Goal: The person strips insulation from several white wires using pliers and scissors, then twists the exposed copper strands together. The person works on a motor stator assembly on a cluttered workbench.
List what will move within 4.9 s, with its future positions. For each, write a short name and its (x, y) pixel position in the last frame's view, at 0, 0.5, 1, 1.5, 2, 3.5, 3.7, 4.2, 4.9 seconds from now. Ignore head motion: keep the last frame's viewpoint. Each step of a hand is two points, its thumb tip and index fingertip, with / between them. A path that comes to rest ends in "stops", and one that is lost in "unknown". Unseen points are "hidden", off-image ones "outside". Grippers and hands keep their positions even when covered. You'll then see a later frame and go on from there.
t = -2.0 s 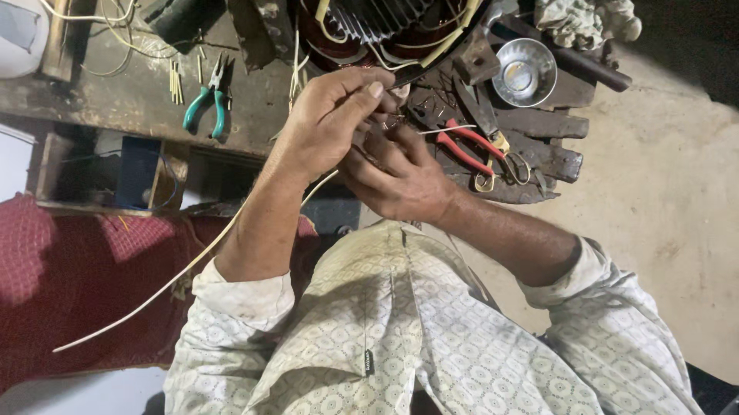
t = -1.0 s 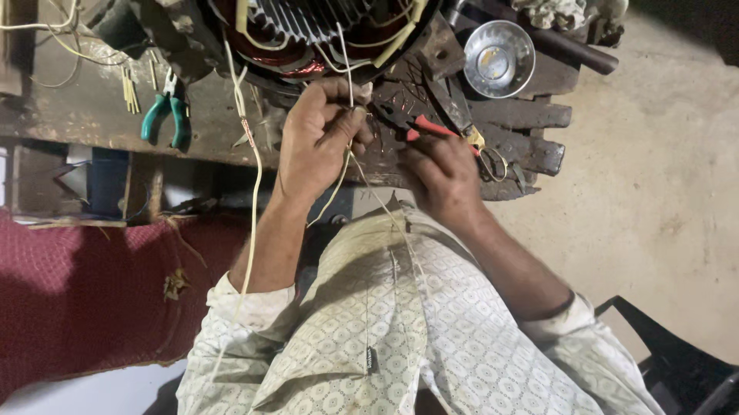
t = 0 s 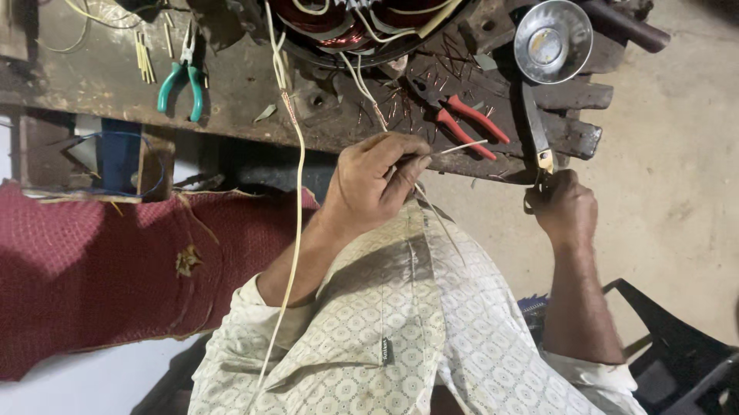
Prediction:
metal scissors with brass handles: (542, 152) (498, 180) (461, 188) (453, 161) (444, 150) (440, 207) (437, 208) (427, 210) (428, 219)
short white wire: (433, 154) (439, 146) (429, 145) (438, 154) (402, 129) (403, 180) (400, 183) (382, 194) (387, 199)
left hand: (422, 161)/(421, 150) (422, 154)/(427, 144) (426, 163)/(435, 138) (434, 169)/(424, 169) (409, 161)/(404, 144) (399, 194)/(388, 191) (403, 200)/(384, 198) (413, 217)/(374, 216) (412, 237)/(370, 221)
right hand: (522, 184)/(552, 177) (480, 247)/(481, 212) (441, 236)/(461, 217) (433, 147)/(454, 138) (427, 174)/(458, 161) (431, 242)/(454, 227) (430, 240)/(452, 226) (421, 238)/(447, 228) (426, 248)/(454, 240)

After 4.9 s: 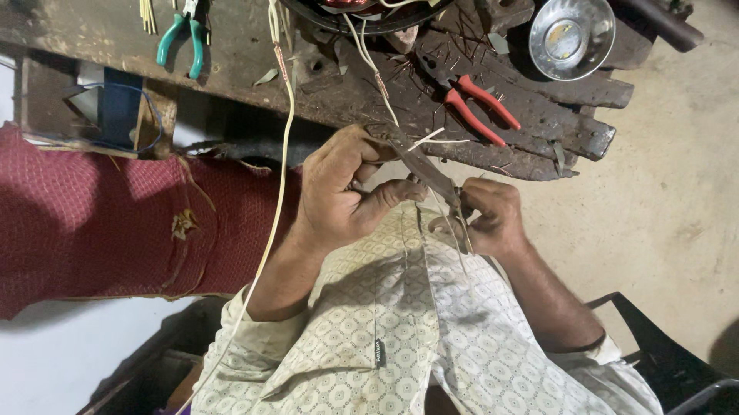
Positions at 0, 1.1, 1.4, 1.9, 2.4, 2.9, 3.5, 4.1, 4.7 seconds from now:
metal scissors with brass handles: (439, 184) (452, 175) (527, 126) (513, 98) (435, 67) stops
short white wire: (398, 153) (398, 162) (376, 148) (347, 134) (357, 147) (304, 41) outside outside outside
left hand: (421, 196)/(378, 175) (436, 181)/(377, 180) (394, 160)/(362, 162) (347, 138)/(353, 130) (369, 107)/(374, 106) (320, 42)/(327, 49) outside outside outside
right hand: (431, 221)/(461, 216) (439, 206)/(471, 208) (485, 164)/(498, 175) (506, 131)/(525, 129) (459, 96)/(467, 64) outside outside (387, 4)/(391, 16) outside/(393, 7)

